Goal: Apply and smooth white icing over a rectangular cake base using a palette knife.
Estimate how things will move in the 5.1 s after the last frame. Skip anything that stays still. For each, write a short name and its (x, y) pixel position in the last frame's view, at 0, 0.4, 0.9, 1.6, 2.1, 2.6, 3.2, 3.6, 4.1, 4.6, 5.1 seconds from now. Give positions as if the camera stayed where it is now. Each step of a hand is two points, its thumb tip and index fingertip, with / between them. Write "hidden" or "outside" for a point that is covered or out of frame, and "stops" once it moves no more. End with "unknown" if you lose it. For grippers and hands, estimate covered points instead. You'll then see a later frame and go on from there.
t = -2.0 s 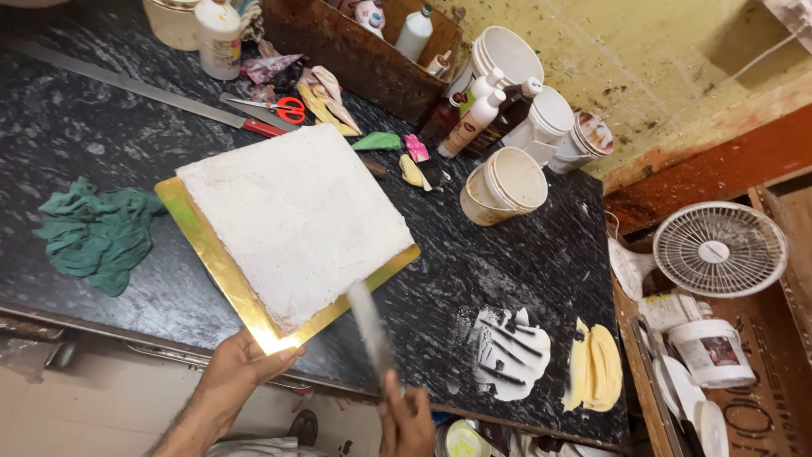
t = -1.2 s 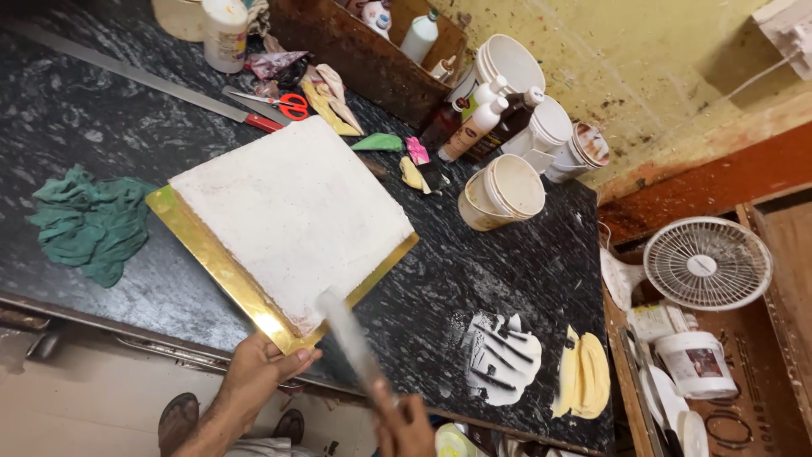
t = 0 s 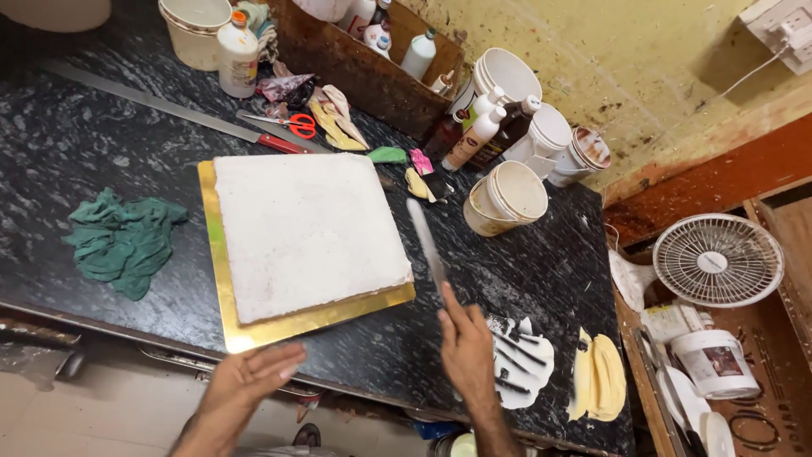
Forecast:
steel palette knife: (430, 254) (377, 258) (377, 263) (389, 259) (310, 310) (412, 271) (351, 281) (407, 266) (301, 295) (411, 265) (295, 306)
left hand: (286, 371)/(287, 342) (279, 388)/(273, 345) (296, 386)/(278, 344) (264, 393)/(256, 339) (320, 406)/(305, 344) (241, 370)/(233, 327) (294, 396)/(288, 343) (240, 377)/(233, 325) (310, 416)/(312, 350) (223, 372)/(215, 322) (303, 419)/(291, 348)
right hand: (443, 315)/(445, 288) (397, 321)/(398, 293) (406, 338)/(406, 307) (408, 321)/(407, 292) (347, 374)/(340, 338) (428, 332)/(430, 304) (383, 350)/(377, 318) (421, 328)/(423, 298) (341, 364)/(334, 330) (427, 325)/(431, 298) (333, 375)/(327, 336)

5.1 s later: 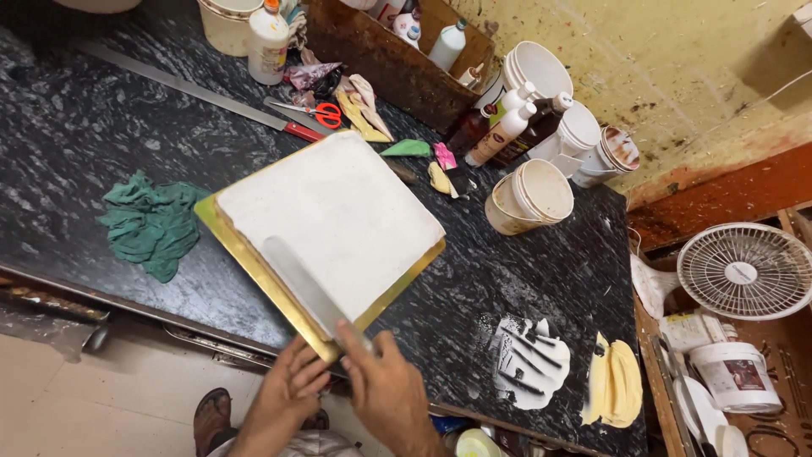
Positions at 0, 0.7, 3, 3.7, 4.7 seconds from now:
white iced cake on gold board: (326, 237) (335, 238) (340, 231) (352, 235) (336, 241)
steel palette knife: (311, 292) (403, 270) (459, 363) (407, 319) (471, 319)
left hand: (315, 402)/(305, 331) (262, 377)/(259, 323) (325, 376)/(323, 331) (292, 379)/(305, 324) (318, 394)/(324, 339)
right hand: (346, 364)/(341, 324) (420, 341)/(422, 308) (450, 426)/(456, 388) (424, 397)/(425, 360) (458, 388)/(468, 360)

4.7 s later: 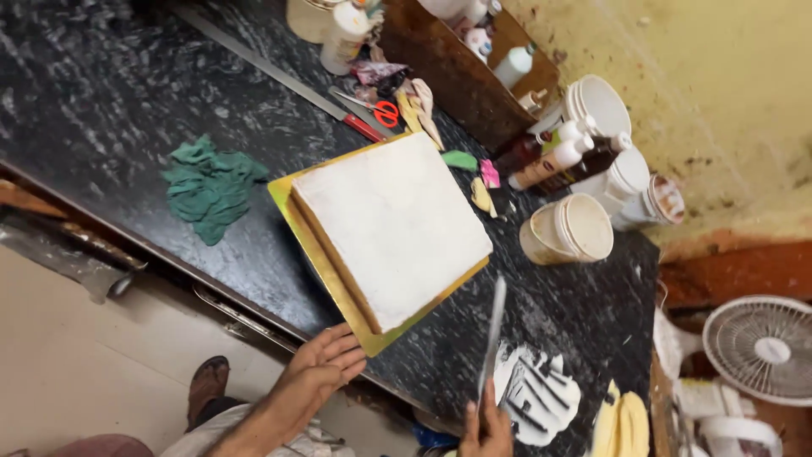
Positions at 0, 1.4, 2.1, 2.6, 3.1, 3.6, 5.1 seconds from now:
white iced cake on gold board: (386, 235) (376, 219) (391, 218) (392, 209) (380, 215) (367, 240) (366, 250)
steel palette knife: (491, 343) (483, 372) (466, 340) (436, 325) (463, 383) (385, 285) (424, 301)
left hand: (340, 377)/(352, 326) (363, 377)/(367, 327) (359, 332)/(367, 300) (378, 336)/(382, 304) (352, 328)/(346, 289) (305, 314)/(288, 268) (252, 281)/(306, 277)
right hand: (464, 409)/(480, 382) (465, 424)/(480, 403) (443, 409)/(457, 376) (396, 402)/(420, 367) (433, 444)/(455, 405) (427, 366)/(417, 328) (449, 390)/(453, 351)

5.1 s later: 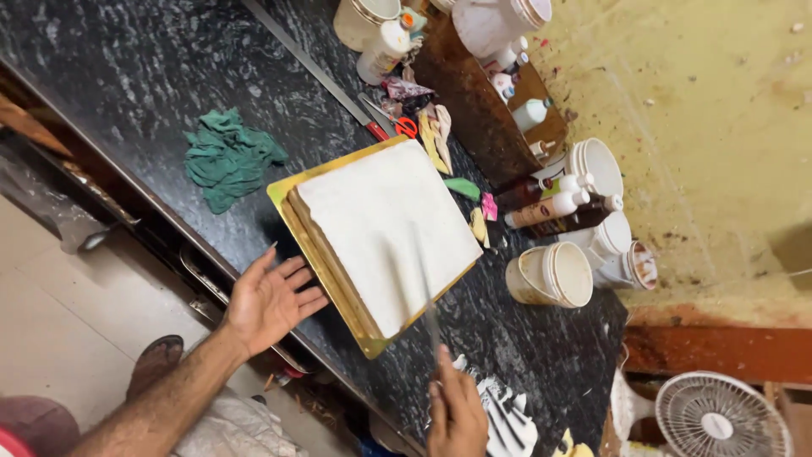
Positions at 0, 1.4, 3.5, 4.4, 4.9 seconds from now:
white iced cake on gold board: (381, 241) (369, 211) (336, 222) (341, 213) (365, 220)
steel palette knife: (428, 298) outside (520, 454) (510, 445) (470, 410)
left hand: (271, 249)/(318, 257) (317, 289)/(322, 286) (284, 381)/(289, 355) outside outside
right hand: (438, 386)/(448, 349) outside outside outside outside/(443, 433)

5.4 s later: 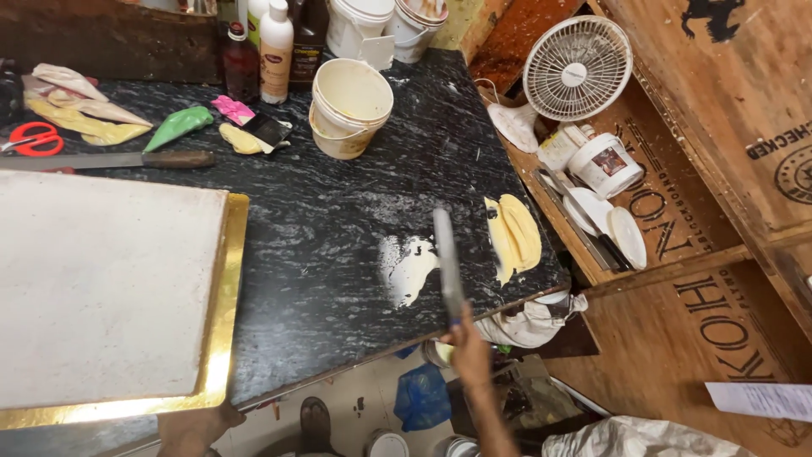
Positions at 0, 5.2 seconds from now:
steel palette knife: (448, 264) (418, 292)
right hand: (453, 329)/(463, 303) (432, 354)/(430, 334)

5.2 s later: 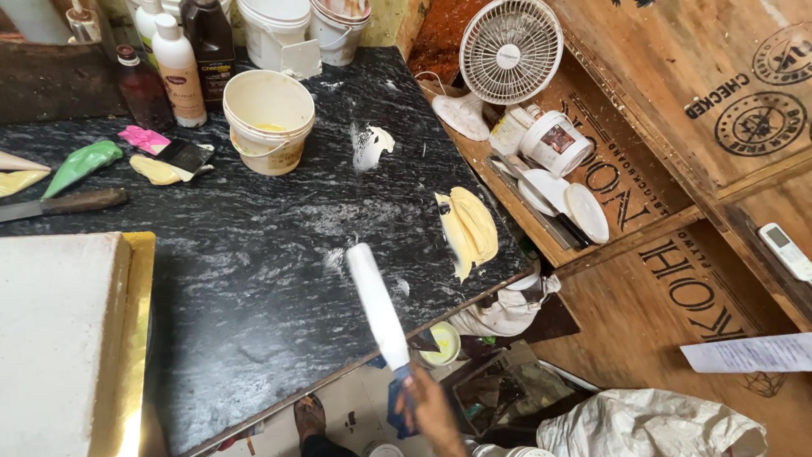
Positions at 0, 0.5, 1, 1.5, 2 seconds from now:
white iced cake on gold board: hidden hidden (66, 356) (41, 374) (21, 391)
steel palette knife: (382, 317) (465, 254) (393, 286) (367, 291) (309, 278)
right hand: (404, 383)/(401, 359) (472, 300)/(479, 280) (414, 342)/(419, 319) (389, 339)/(390, 316) (338, 330)/(342, 306)

